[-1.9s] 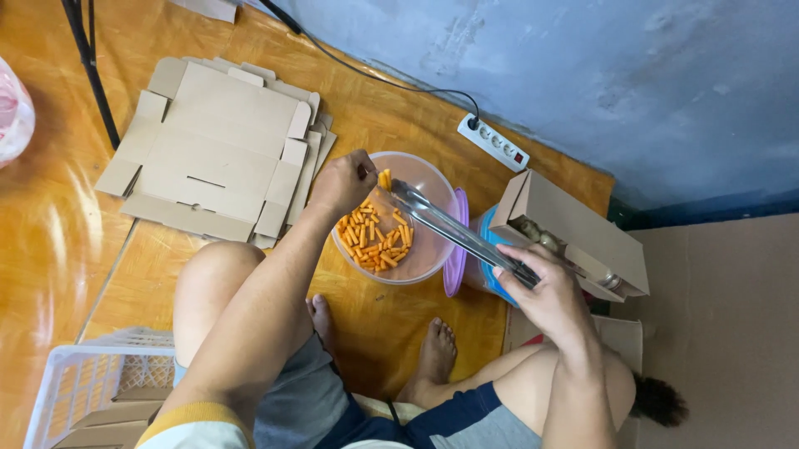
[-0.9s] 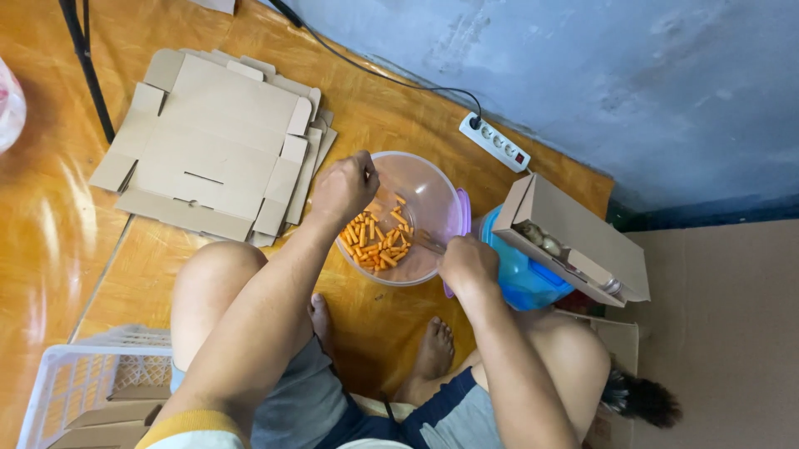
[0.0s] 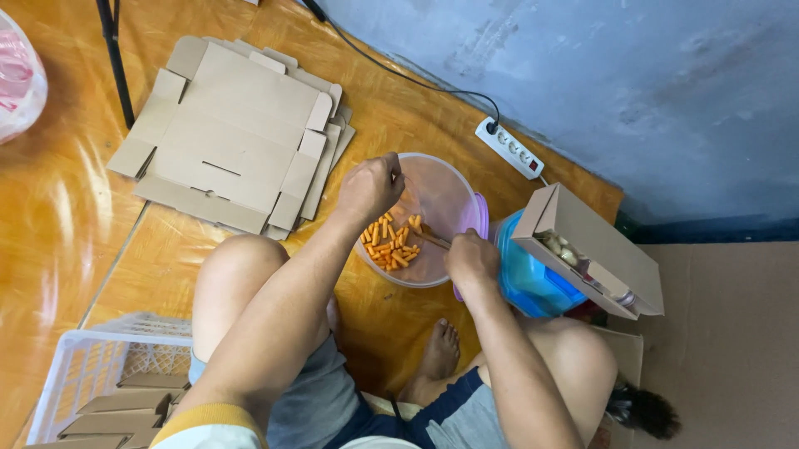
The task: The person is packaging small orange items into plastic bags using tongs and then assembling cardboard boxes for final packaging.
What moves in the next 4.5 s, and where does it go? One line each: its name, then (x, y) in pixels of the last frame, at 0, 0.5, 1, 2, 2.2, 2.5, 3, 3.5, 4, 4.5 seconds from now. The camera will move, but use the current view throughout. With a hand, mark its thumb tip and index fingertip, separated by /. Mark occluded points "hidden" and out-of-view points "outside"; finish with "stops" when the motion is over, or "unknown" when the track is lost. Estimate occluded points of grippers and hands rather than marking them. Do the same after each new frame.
metal tongs: (436, 239) (476, 237) (485, 254) (488, 257) (501, 252) (508, 231) (484, 195) (467, 204) (491, 178) (406, 93)
small clear zip bag of orange snacks: (407, 197) (406, 197) (407, 197) (407, 198) (409, 188) (414, 189) (400, 149) (388, 148) (356, 121) (337, 129)
round purple lid: (481, 224) (481, 224) (481, 224) (481, 224) (481, 224) (481, 224) (481, 224) (484, 255) (493, 294) (446, 234)
bunch of orange snack sticks: (415, 224) (434, 197) (427, 189) (408, 194) (407, 184) hidden hidden hidden hidden hidden
left hand: (400, 179)/(393, 178) (396, 179)/(389, 177) (394, 182)/(389, 182) (398, 182)/(393, 180) (397, 172)/(391, 174) (406, 175)/(399, 173) (376, 133)/(370, 134) (364, 122)/(357, 126) (324, 97)/(318, 106) (301, 105)/(297, 115)
right hand: (454, 255)/(463, 252) (497, 269)/(500, 254) (515, 299)/(519, 274) (519, 302)/(519, 278) (531, 297)/(536, 272) (534, 286)/(546, 262) (485, 262)/(499, 264) (475, 265)/(489, 260) (481, 268)/(496, 270) (392, 198)/(408, 201)

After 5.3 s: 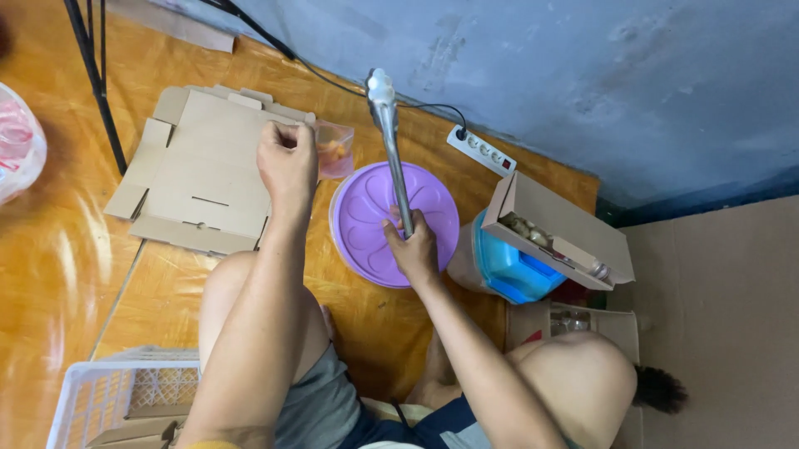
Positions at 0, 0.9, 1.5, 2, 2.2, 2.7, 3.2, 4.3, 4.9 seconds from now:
metal tongs: (393, 155) (647, 132) (713, 164) (624, 151) (619, 147) (608, 148) (619, 152) (607, 175) (604, 178)
small clear zip bag of orange snacks: (333, 151) (539, 230) (562, 256) (534, 265) (529, 260) (534, 261) (542, 266) (555, 247) (562, 231)
left hand: (305, 135)/(303, 143) (529, 186)/(525, 199) (548, 225)/(544, 219) (517, 233)/(515, 228) (515, 230)/(513, 225) (519, 230)/(519, 226) (516, 233)/(514, 231) (521, 243)/(514, 243) (525, 245)/(514, 226)
right hand: (385, 224)/(399, 224) (575, 226)/(594, 244) (609, 248)/(630, 264) (571, 255)/(593, 263) (562, 253)/(585, 259) (570, 249)/(588, 257) (580, 252)/(597, 256) (621, 254)/(631, 250) (621, 253)/(630, 249)

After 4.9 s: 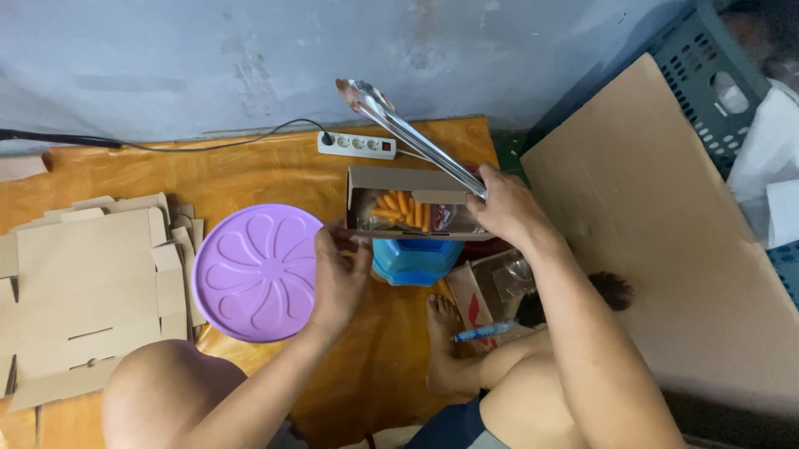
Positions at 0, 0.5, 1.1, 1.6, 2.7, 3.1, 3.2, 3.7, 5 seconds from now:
metal tongs: (416, 138) (411, 145) (408, 150) (412, 157) (460, 121) (400, 169) (396, 175) (389, 188) (369, 213)
left hand: (366, 243)/(348, 229) (395, 244)/(401, 224) (395, 248)/(397, 231) (396, 245)/(388, 238) (365, 195)/(361, 174) (386, 222)/(362, 205) (388, 223)/(362, 206) (406, 234)/(399, 215) (402, 230)/(409, 233)
right hand: (465, 203)/(476, 194) (465, 206)/(474, 193) (466, 207)/(475, 196) (467, 212)/(474, 202) (482, 192)/(499, 190) (444, 225)/(460, 201) (440, 229)/(452, 195) (438, 231)/(450, 195) (442, 244)/(448, 230)

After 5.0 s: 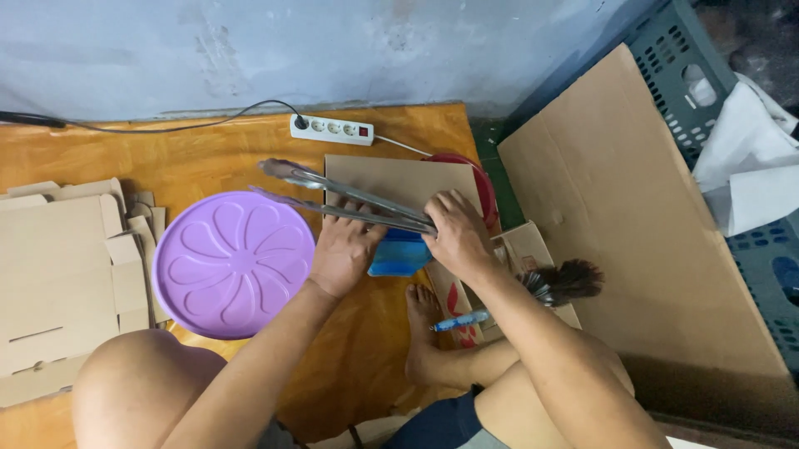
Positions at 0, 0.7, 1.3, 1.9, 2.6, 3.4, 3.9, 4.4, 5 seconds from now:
metal tongs: (350, 201) (365, 191) (501, 151) (456, 114) (338, 85) (357, 199) (339, 202) (312, 197) (290, 190)
folded cardboard snack box: (399, 191) (400, 192) (399, 193) (317, 164) (269, 175) outside outside outside outside
left hand: (385, 220)/(393, 223) (387, 232)/(391, 224) (382, 224)/(383, 225) (329, 185)/(328, 197) (250, 200)/(247, 180) outside outside outside outside
right hand: (425, 234)/(432, 219) (423, 218)/(441, 214) (451, 196)/(470, 200) (388, 182)/(406, 190) (318, 200)/(361, 203) (311, 176)/(313, 216) (296, 195)/(297, 216) (274, 213)/(283, 223) (265, 229)/(272, 234)

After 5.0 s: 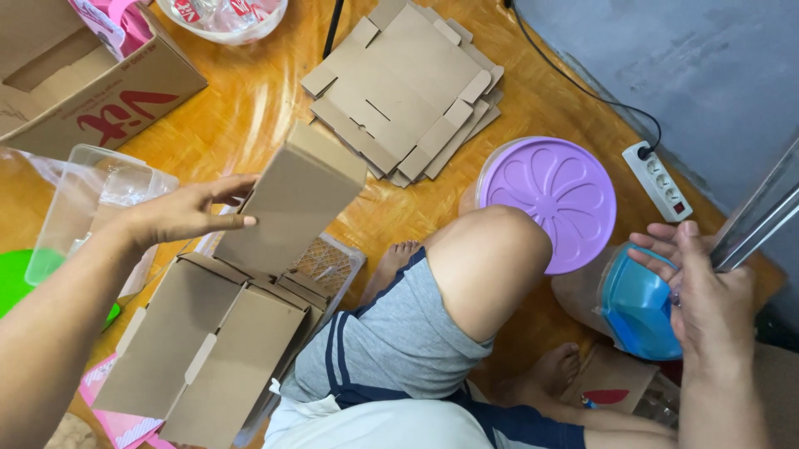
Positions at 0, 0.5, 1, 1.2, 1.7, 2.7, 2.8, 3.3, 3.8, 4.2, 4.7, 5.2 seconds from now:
metal tongs: (757, 222) (711, 135) (634, 146) (733, 149) (612, 131) (301, 164) (283, 175) (303, 177) (306, 190) (290, 201) (322, 127) outside
folded cardboard snack box: (293, 206) (357, 258) (421, 288) (463, 229) (396, 213) (292, 268) (297, 271) (289, 261) (293, 254) (293, 259) (291, 245) (295, 252)
left hand: (249, 224)/(257, 179) (336, 239)/(343, 252) (401, 211)/(417, 225) (293, 124)/(357, 141) (354, 188)/(357, 185) (247, 242)/(252, 223) (255, 244)/(261, 224) (284, 243)/(284, 219) (304, 250)/(298, 225) (309, 253)/(291, 239) (336, 267)/(321, 250) (332, 264)/(312, 248)
right hand: (684, 222)/(667, 226) (588, 243)/(600, 263) (536, 262)/(562, 267) (574, 237)/(607, 255) (498, 247)/(530, 266) (292, 264)/(329, 260) (291, 263)/(328, 258) (286, 249)/(314, 250) (305, 249)/(336, 250) (298, 252)/(335, 244) (324, 208)/(349, 228) outside

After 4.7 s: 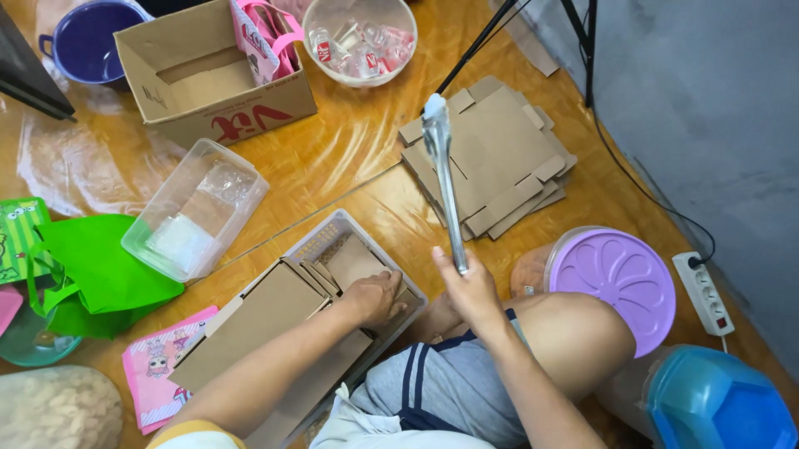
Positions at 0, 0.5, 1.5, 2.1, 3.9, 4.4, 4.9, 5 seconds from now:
metal tongs: (446, 185) outside hidden hidden outside stops
folded cardboard snack box: (362, 272) (358, 279) (347, 268) (347, 268) hidden hidden hidden hidden
flat cardboard box blank: (484, 155) (484, 155) (480, 149) (485, 148) hidden outside outside outside
left hand: (406, 304)/(393, 284) (397, 299)/(380, 279) (447, 193)/(420, 198) (446, 181)/(441, 190) unknown
right hand: (435, 253)/(448, 274) outside (611, 433)/(611, 441) (600, 427)/(594, 431) outside outside outside outside

